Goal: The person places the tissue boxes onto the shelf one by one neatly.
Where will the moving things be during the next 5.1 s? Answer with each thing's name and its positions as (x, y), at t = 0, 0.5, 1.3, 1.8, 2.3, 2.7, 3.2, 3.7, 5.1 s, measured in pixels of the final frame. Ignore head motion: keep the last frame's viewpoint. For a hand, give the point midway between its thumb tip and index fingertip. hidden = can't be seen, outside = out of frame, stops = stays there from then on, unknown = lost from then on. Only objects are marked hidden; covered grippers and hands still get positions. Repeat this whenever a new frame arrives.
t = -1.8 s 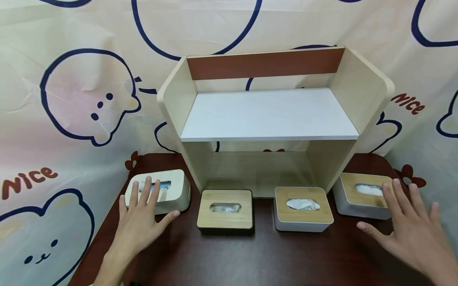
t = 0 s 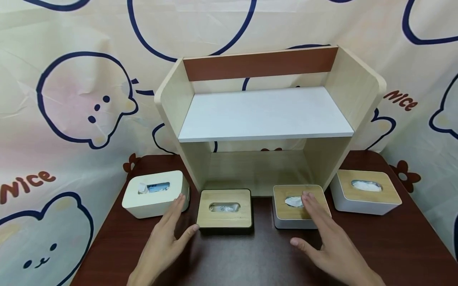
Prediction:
black tissue box with wooden lid: (225, 211) (225, 211) (225, 211) (225, 211) (225, 211) (224, 211) (224, 211) (224, 209) (228, 183)
left hand: (187, 210) (191, 210) (194, 212) (197, 216) (198, 219) (198, 219) (198, 218) (196, 215) (202, 189)
right hand: (291, 218) (267, 221) (245, 222) (246, 217) (244, 217) (244, 217) (243, 218) (243, 217) (247, 188)

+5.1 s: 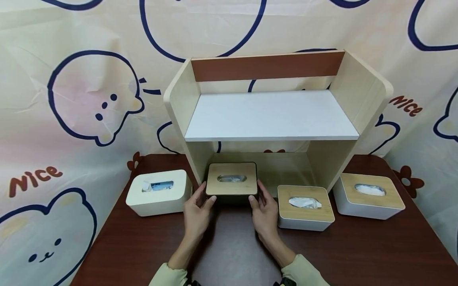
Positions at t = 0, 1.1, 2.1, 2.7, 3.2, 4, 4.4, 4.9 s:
left hand: (205, 189) (212, 181) (212, 185) (218, 199) (233, 206) (266, 214) (277, 217) (278, 213)
right hand: (250, 189) (252, 181) (252, 187) (248, 208) (258, 224) (295, 236) (326, 233) (327, 217)

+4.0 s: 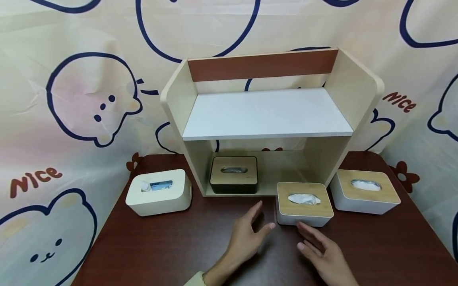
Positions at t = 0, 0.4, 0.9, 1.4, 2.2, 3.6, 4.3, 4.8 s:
white tissue box with wooden lid: (304, 204) (304, 204) (304, 204) (304, 203) (299, 199) (289, 169) stops
left hand: (264, 211) (275, 214) (276, 210) (278, 209) (273, 202) (267, 173) stops
right hand: (292, 232) (323, 229) (324, 213) (320, 207) (315, 203) (304, 173) stops

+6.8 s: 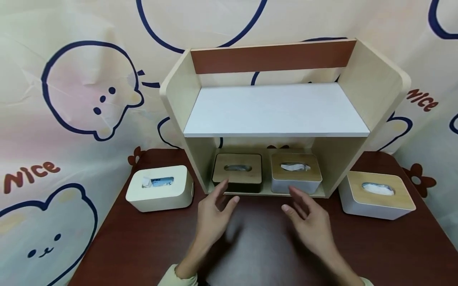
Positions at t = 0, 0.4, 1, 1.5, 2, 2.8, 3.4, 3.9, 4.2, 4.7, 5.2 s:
cream rounded tissue box: (160, 188) (160, 188) (160, 188) (160, 188) (160, 188) (159, 189) (157, 195) (156, 200) (158, 202) (171, 206) (193, 200)
left hand: (228, 189) (201, 194) (155, 197) (128, 200) (120, 196) (130, 196) (129, 203) (125, 211) (126, 216) (136, 221) (161, 212)
right hand: (281, 197) (241, 200) (199, 197) (188, 199) (182, 194) (180, 190) (180, 191) (182, 195) (186, 198) (200, 202) (222, 199)

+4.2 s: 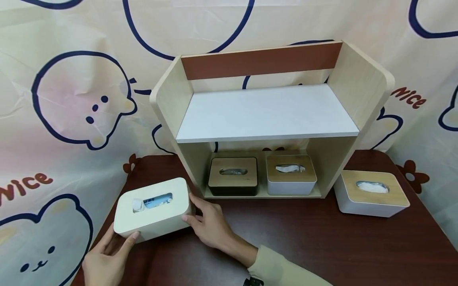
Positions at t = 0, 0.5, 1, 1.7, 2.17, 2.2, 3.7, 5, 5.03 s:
cream rounded tissue box: (153, 209) (166, 212) (188, 205) (221, 197) (233, 194) (233, 193) (220, 165) (219, 100) (219, 100)
left hand: (121, 224) (131, 228) (156, 218) (187, 208) (197, 203) (198, 202) (173, 177) (176, 110) (176, 109)
right hand: (181, 204) (195, 206) (217, 203) (250, 199) (262, 197) (262, 197) (263, 168) (256, 101) (256, 101)

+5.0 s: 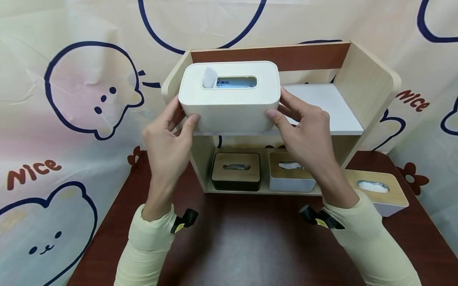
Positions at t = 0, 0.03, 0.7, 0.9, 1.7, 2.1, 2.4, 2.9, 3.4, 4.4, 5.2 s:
left hand: (187, 103) (187, 102) (188, 98) (189, 99) (190, 103) (189, 115) (195, 131) (218, 155) (238, 167) (271, 177) (323, 199)
right hand: (266, 98) (265, 97) (262, 92) (263, 93) (263, 98) (270, 108) (278, 122) (282, 152) (291, 171) (308, 178) (356, 196)

